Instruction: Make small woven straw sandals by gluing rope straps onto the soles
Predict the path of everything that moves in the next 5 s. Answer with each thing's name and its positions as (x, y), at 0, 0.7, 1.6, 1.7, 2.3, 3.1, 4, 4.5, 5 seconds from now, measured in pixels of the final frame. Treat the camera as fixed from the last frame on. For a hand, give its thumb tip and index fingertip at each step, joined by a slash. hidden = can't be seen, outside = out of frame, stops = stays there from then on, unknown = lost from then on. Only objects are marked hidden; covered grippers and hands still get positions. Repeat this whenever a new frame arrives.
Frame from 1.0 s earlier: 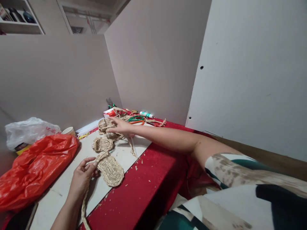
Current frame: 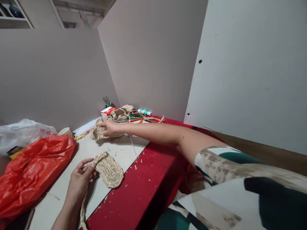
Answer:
woven straw sandal with rope strap: (109, 170) (109, 169) (109, 170) (108, 169) (110, 165) (112, 165) (108, 173) (113, 183) (112, 170)
long braided straw rope: (83, 208) (84, 199) (84, 216) (84, 215) (88, 210) (94, 194) (112, 192) (124, 192) (123, 190)
small woven straw sandal with rope tail: (99, 132) (100, 125) (118, 105) stops
small woven straw sandal: (102, 122) (119, 113) (118, 118) stops
left hand: (97, 163)/(93, 161) (96, 163)/(93, 160) (96, 163)/(92, 160) (95, 164)/(92, 159) (96, 163)/(91, 162) (91, 163)/(91, 155) (107, 177)/(108, 168) (116, 191)/(123, 176) (106, 194)/(111, 178)
right hand: (104, 133)/(98, 127) (100, 134)/(97, 122) (112, 114)/(109, 110) (107, 127)/(104, 127) (111, 156)/(107, 148) (115, 156)/(110, 158) (119, 169)/(111, 172) (118, 174)/(119, 174) (117, 164)/(128, 167)

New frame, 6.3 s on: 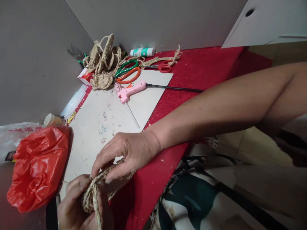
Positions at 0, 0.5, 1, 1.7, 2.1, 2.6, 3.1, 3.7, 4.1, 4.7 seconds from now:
woven straw sandal with rope strap: (106, 185) (113, 177) (114, 176) (116, 181) (116, 185) (120, 189) (115, 185) (95, 169) (93, 174) (90, 181)
long braided straw rope: (97, 210) (97, 203) (98, 202) (102, 209) (104, 212) (104, 211) (94, 214) (88, 195) (88, 205) (86, 219)
pink hot glue gun: (130, 91) (130, 91) (130, 91) (130, 91) (130, 91) (130, 91) (130, 91) (130, 91) (124, 95) (117, 58)
left hand: (101, 185)/(85, 185) (101, 174)/(89, 173) (105, 176)/(86, 173) (104, 176)/(89, 173) (101, 179)/(90, 180) (100, 180)/(92, 179) (89, 180)/(78, 177) (84, 167)/(81, 160) (85, 168)/(80, 160) (77, 174)/(78, 164)
right hand: (108, 181)/(91, 179) (106, 170)/(94, 168) (106, 172)/(97, 172) (110, 171)/(93, 169) (108, 178)/(108, 176) (107, 173)/(123, 167) (103, 181)/(117, 179) (103, 132)/(104, 128) (135, 95)/(128, 92) (117, 88)/(109, 87)

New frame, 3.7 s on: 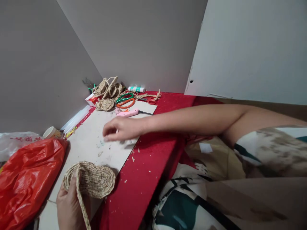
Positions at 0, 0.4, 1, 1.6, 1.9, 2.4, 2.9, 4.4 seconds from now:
woven straw sandal with rope strap: (91, 179) (90, 181) (88, 185) (85, 183) (83, 183) (81, 186) (81, 186) (104, 188)
long braided straw rope: (82, 204) (82, 212) (79, 224) (79, 217) (86, 211) (93, 213) (93, 213) (96, 208)
pink hot glue gun: (127, 114) (123, 117) (121, 95) (102, 149) (105, 154) (106, 160) (106, 160) (101, 146)
left hand: (83, 174)/(79, 168) (85, 173)/(80, 167) (79, 175)/(79, 170) (77, 174)/(75, 167) (78, 176)/(74, 175) (81, 178)/(71, 177) (79, 178)/(71, 176) (99, 175)/(92, 170)
right hand: (106, 141)/(106, 140) (132, 118)/(127, 115) (121, 112)/(116, 110) (101, 167)/(88, 173) (105, 170)/(110, 164) (105, 174)/(114, 163) (106, 175)/(116, 163) (95, 166)/(106, 161)

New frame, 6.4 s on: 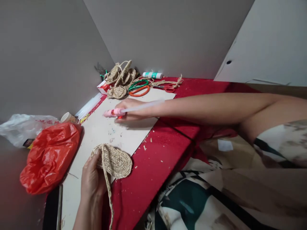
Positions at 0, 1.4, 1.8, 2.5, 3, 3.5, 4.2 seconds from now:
woven straw sandal with rope strap: (113, 160) (118, 147) (118, 158) (117, 159) (118, 159) (114, 162) (115, 158)
long braided straw rope: (109, 192) (103, 157) (108, 189) (110, 190) (109, 189) (103, 188) (106, 186)
pink hot glue gun: (116, 113) (137, 112) stops
left hand: (103, 150)/(104, 148) (105, 160)/(104, 157) (99, 161)/(93, 156) (100, 163)/(94, 154) (100, 164)/(93, 154) (98, 169)/(94, 167) (96, 165)/(91, 159)
right hand: (117, 123)/(122, 121) (114, 138)/(120, 138) (110, 151)/(118, 145) (110, 150)/(114, 145) (109, 144)/(113, 144) (112, 148)/(112, 147) (111, 144)/(111, 144)

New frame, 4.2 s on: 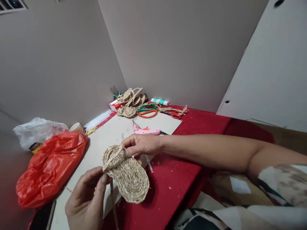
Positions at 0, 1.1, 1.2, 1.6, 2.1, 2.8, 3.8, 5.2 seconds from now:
woven straw sandal with rope strap: (126, 173) (124, 167) (124, 168) (123, 168) (125, 172) (127, 173) (124, 168) (123, 164)
long braided straw rope: (113, 203) (118, 205) (117, 206) (112, 210) (106, 215) (103, 215) (102, 213) (106, 216)
left hand: (106, 177)/(101, 170) (106, 174)/(102, 165) (105, 173)/(100, 164) (104, 171)/(98, 163) (104, 172)/(97, 165) (109, 177)/(103, 172) (107, 168)/(101, 166) (109, 166)/(104, 165)
right hand: (124, 158)/(121, 158) (123, 155)/(120, 156) (123, 156)/(121, 157) (124, 157)/(122, 158) (125, 162)/(125, 162) (126, 164)/(127, 165) (125, 158)/(121, 157) (123, 157)/(115, 149)

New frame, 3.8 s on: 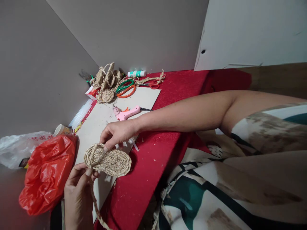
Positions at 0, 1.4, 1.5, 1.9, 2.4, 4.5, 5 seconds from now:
long braided straw rope: (96, 207) (100, 208) (101, 210) (100, 207) (99, 203) (98, 194) (101, 194)
scissors with orange and green handles: (126, 88) (126, 88) (126, 88) (126, 88) (126, 88) (130, 145) (123, 153)
left hand: (91, 167)/(87, 166) (94, 165)/(89, 164) (97, 164)/(93, 163) unknown
right hand: (105, 153)/(103, 152) (104, 152)/(97, 145) (105, 144)/(97, 138) unknown

